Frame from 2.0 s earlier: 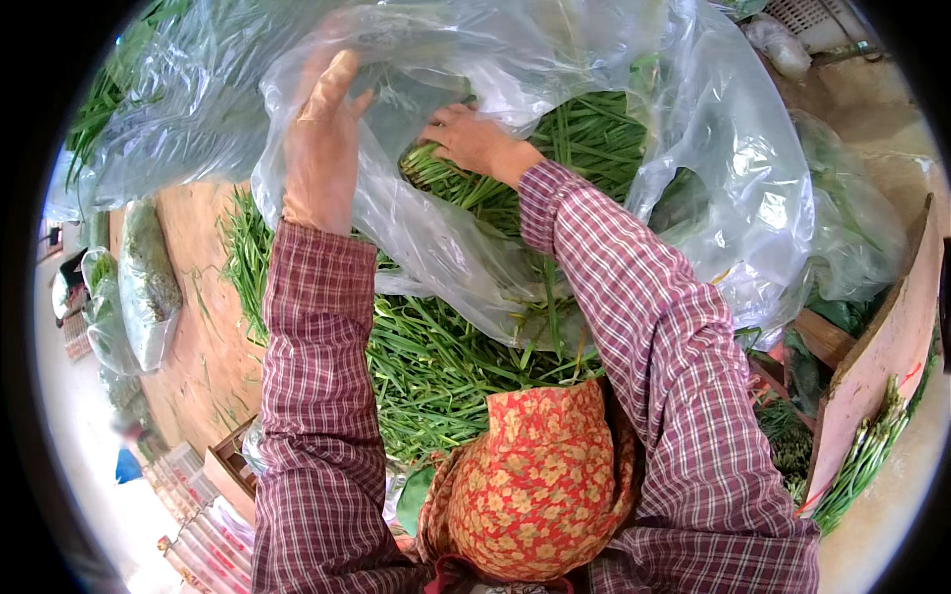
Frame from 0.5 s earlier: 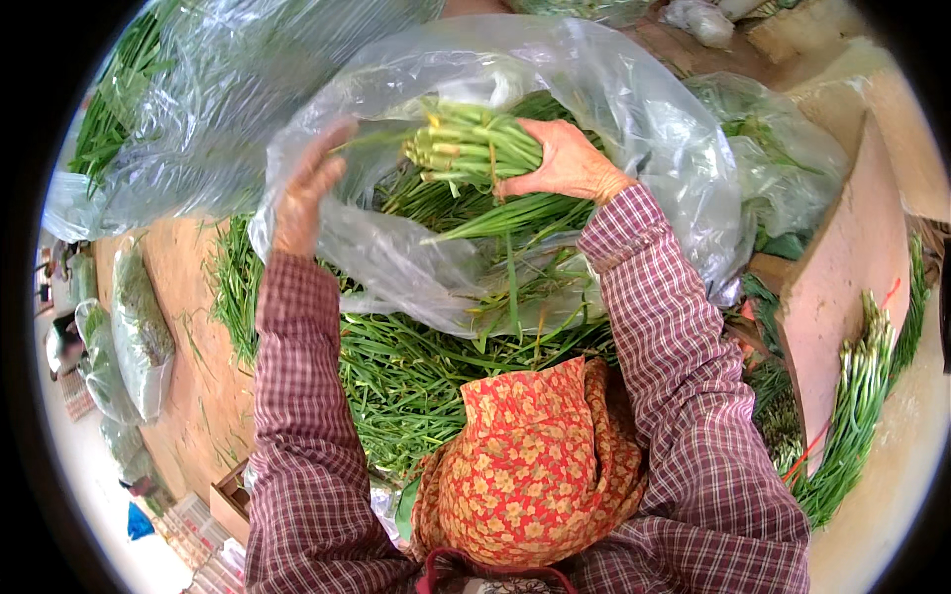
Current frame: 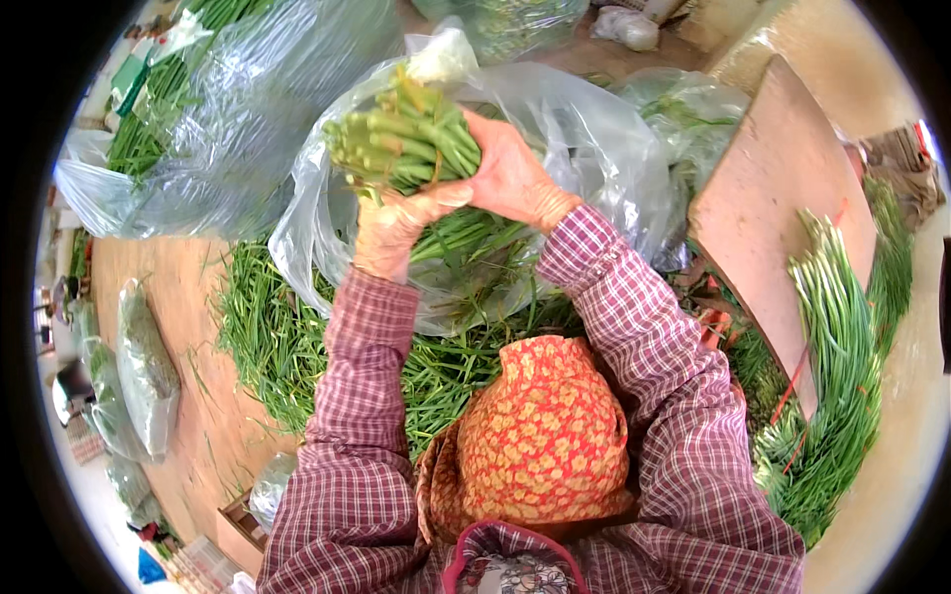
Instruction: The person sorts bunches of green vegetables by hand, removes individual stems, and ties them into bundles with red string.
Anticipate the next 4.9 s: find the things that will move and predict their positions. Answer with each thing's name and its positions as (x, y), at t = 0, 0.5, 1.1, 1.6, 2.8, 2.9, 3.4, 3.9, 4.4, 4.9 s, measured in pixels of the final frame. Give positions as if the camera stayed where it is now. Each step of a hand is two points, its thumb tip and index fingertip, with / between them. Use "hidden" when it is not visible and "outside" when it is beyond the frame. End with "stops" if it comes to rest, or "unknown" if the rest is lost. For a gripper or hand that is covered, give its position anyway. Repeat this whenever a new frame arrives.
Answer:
bunch of green garlic chives: (416, 156) (334, 114) (233, 324) (285, 338) (496, 415) (479, 442) (414, 442) (405, 416) (373, 378) (351, 373)
left hand: (467, 195)/(412, 105) (422, 309)/(360, 155) (334, 428)/(290, 386) (339, 453)/(296, 408) (502, 466)/(366, 424) (458, 592)/(303, 374) (456, 524)/(461, 432) (438, 492)/(436, 443) (417, 450)/(399, 410) (395, 441)/(375, 400)
right hand: (424, 189)/(424, 127) (86, 247)/outside (935, 253)/(824, 153) (542, 502)/(496, 249) (530, 420)/(474, 300) (523, 445)/(449, 360) (474, 495)/(470, 366) (466, 487)/(523, 496) (568, 537)/(663, 341) (755, 457)/(666, 201)

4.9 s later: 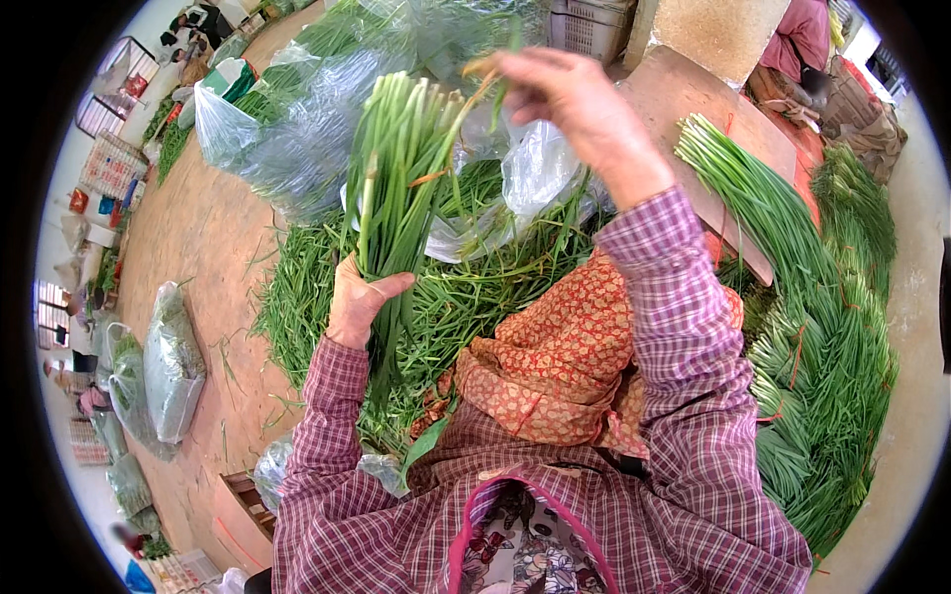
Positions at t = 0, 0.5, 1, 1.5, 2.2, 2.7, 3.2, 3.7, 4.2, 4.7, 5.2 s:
bunch of green garlic chives: (394, 215) (392, 210) (383, 219) (386, 220) (392, 205) (394, 196) (393, 212) (405, 217) (357, 220) (390, 221) (423, 220)
left hand: (411, 276)/(403, 245) (411, 276)/(406, 246) (400, 289)/(393, 255) (404, 288)/(398, 257) (397, 269)/(380, 232) (382, 264)/(356, 214) (362, 267)/(346, 222) (378, 261)/(368, 190) (368, 274)/(359, 245) (400, 296)/(404, 257) (442, 297)/(440, 251)
right hand: (496, 65)/(492, 63) (450, 157)/(475, 121) (523, 108)/(539, 104) (467, 129)/(477, 123) (431, 153)/(422, 143) (477, 103)/(472, 96) (488, 168)/(482, 115) (420, 141)/(430, 135) (574, 82)/(564, 92) (451, 128)/(467, 112) (454, 97)/(486, 60)

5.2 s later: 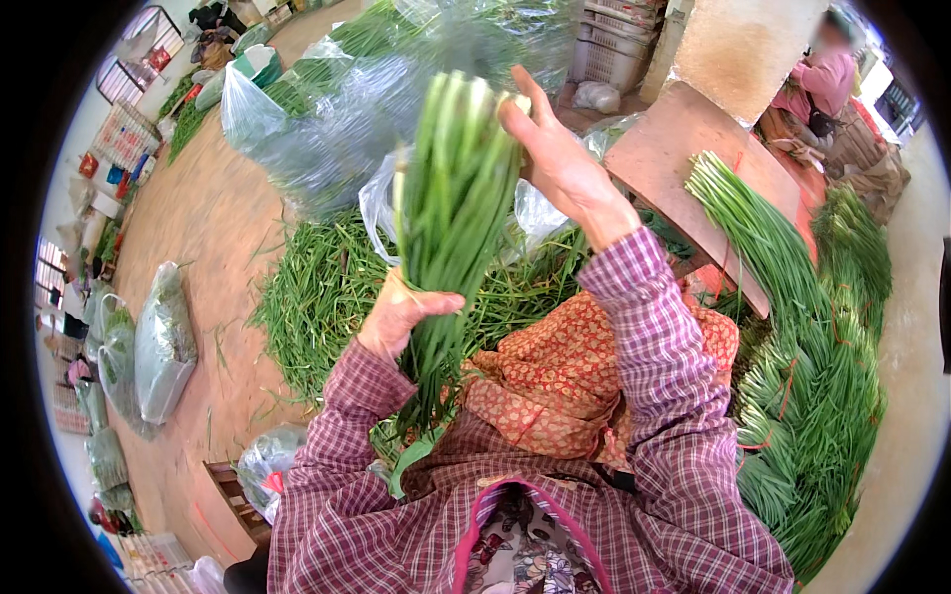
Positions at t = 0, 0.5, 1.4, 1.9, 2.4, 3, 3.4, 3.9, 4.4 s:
bunch of green garlic chives: (449, 230) (480, 264) (489, 249) (490, 266) (567, 187) (420, 287) (445, 254) (432, 251) (450, 298)
left hand: (458, 306)/(459, 261) (465, 312)/(469, 275) (433, 213)/(450, 200) (439, 227)/(461, 221) (357, 234)/(388, 230) (360, 174)/(394, 163) (340, 257)/(346, 253) (330, 250)/(349, 164) (444, 234)/(450, 162)
right hand: (497, 117)/(521, 83) (462, 128)/(456, 102) (420, 146)/(424, 131) (429, 155)/(440, 153) (620, 47)/(620, 39) (354, 226)/(365, 206) (398, 138)/(406, 138) (363, 157)/(377, 156) (379, 201)/(369, 190)

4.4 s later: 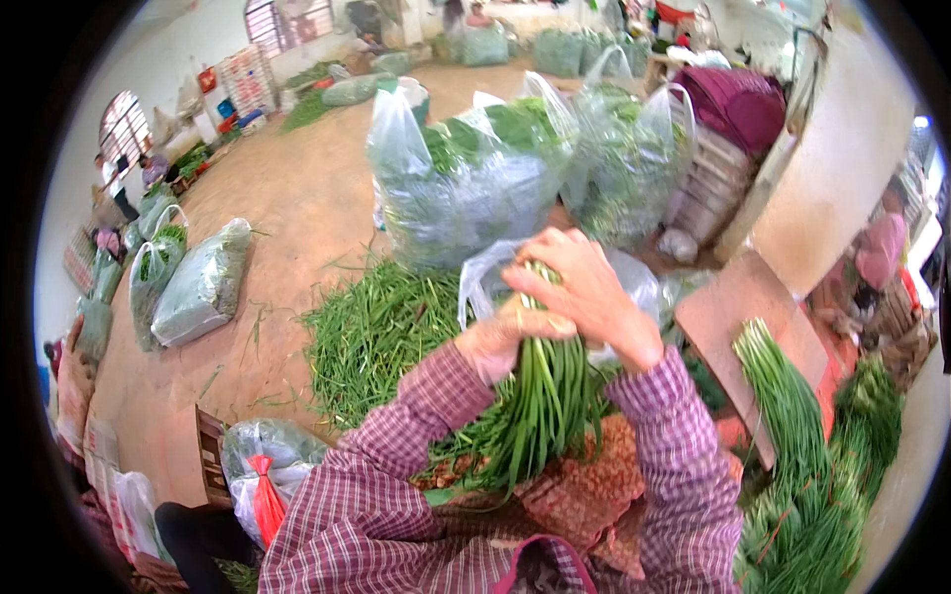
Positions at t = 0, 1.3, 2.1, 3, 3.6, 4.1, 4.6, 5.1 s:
bunch of green garlic chives: (547, 371) (530, 311) (472, 315) (602, 418) (588, 419) (644, 375) (821, 318) (783, 372)
left hand: (568, 324)/(576, 273) (409, 196)/(419, 179) (483, 260)/(481, 252) (658, 487)/(687, 465) (667, 484)/(714, 465) (666, 353)/(674, 333) (875, 327)/(885, 279) (792, 295)/(789, 275)
right hand: (521, 281)/(513, 270) (536, 255)/(540, 222) (626, 305)/(631, 283) (711, 434)/(710, 425) (780, 406)/(781, 389) (630, 401)/(699, 303) (818, 333)/(863, 295) (786, 378)/(806, 349)

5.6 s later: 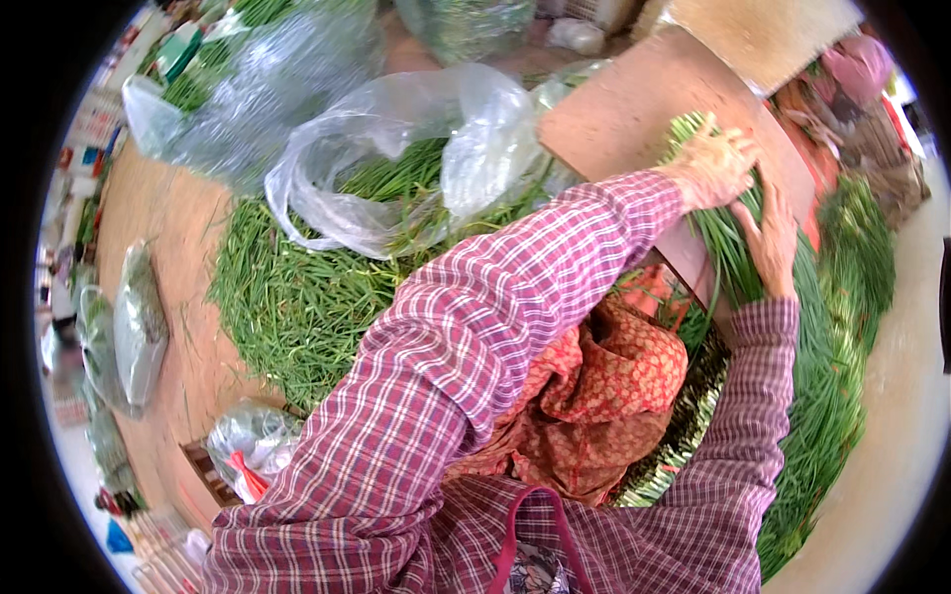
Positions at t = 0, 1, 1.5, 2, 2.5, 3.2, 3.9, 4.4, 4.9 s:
bunch of green garlic chives: (736, 223) (770, 215) stops
bunch of green garlic chives: hidden (415, 177) (420, 210) (411, 193) (427, 189) (433, 189) (431, 192) (443, 174) (469, 30)
open clear plastic bag: (409, 160) (438, 172) (445, 191) (471, 157) (471, 157) (471, 157) (471, 157) (471, 157) (443, 167)
left hand: (751, 182)/(757, 147) (405, 233)/(411, 225) (385, 220)/(372, 186) (385, 194)/(376, 174) (413, 196)/(400, 164) (411, 198)/(404, 180) (401, 185)/(410, 175) (436, 187)/(421, 161) (418, 206)/(416, 181)
right hand: (734, 205)/(763, 166) (412, 215)/(412, 199) (427, 280)/(433, 270) (416, 205)/(416, 191) (415, 195)/(394, 158) (424, 186)/(417, 165) (426, 187)/(399, 160) (438, 172)/(423, 154) outside

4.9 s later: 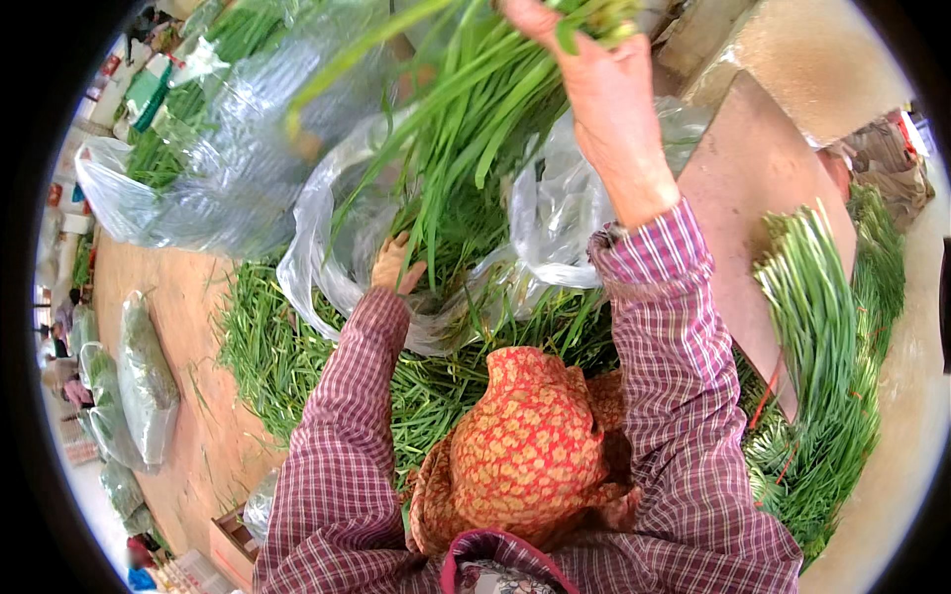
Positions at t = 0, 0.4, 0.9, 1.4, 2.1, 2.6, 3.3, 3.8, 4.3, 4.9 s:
bunch of green garlic chives: (483, 97) (283, 206) (296, 454) (279, 448) (277, 479) (225, 391) (207, 374) (213, 375) (215, 364) (209, 359)
open clear plastic bag: (446, 223) (397, 257) stops
left hand: (421, 265)/(416, 235) (217, 348)/(189, 197) (357, 538)/(381, 440) (345, 524)/(344, 442) (340, 515)/(334, 445) (279, 449)/(260, 404) (224, 414)/(189, 385) (224, 414)/(192, 390) (216, 400)/(179, 370) (229, 401)/(186, 365)
right hand: outside (253, 44)/(270, 23) (216, 285)/(226, 247) (219, 203)/(256, 159) (195, 438)/(203, 341) (177, 344)/(195, 240) (305, 278)/(336, 231) (209, 393)/(224, 370) outside/(245, 563) (202, 463)/(208, 423)

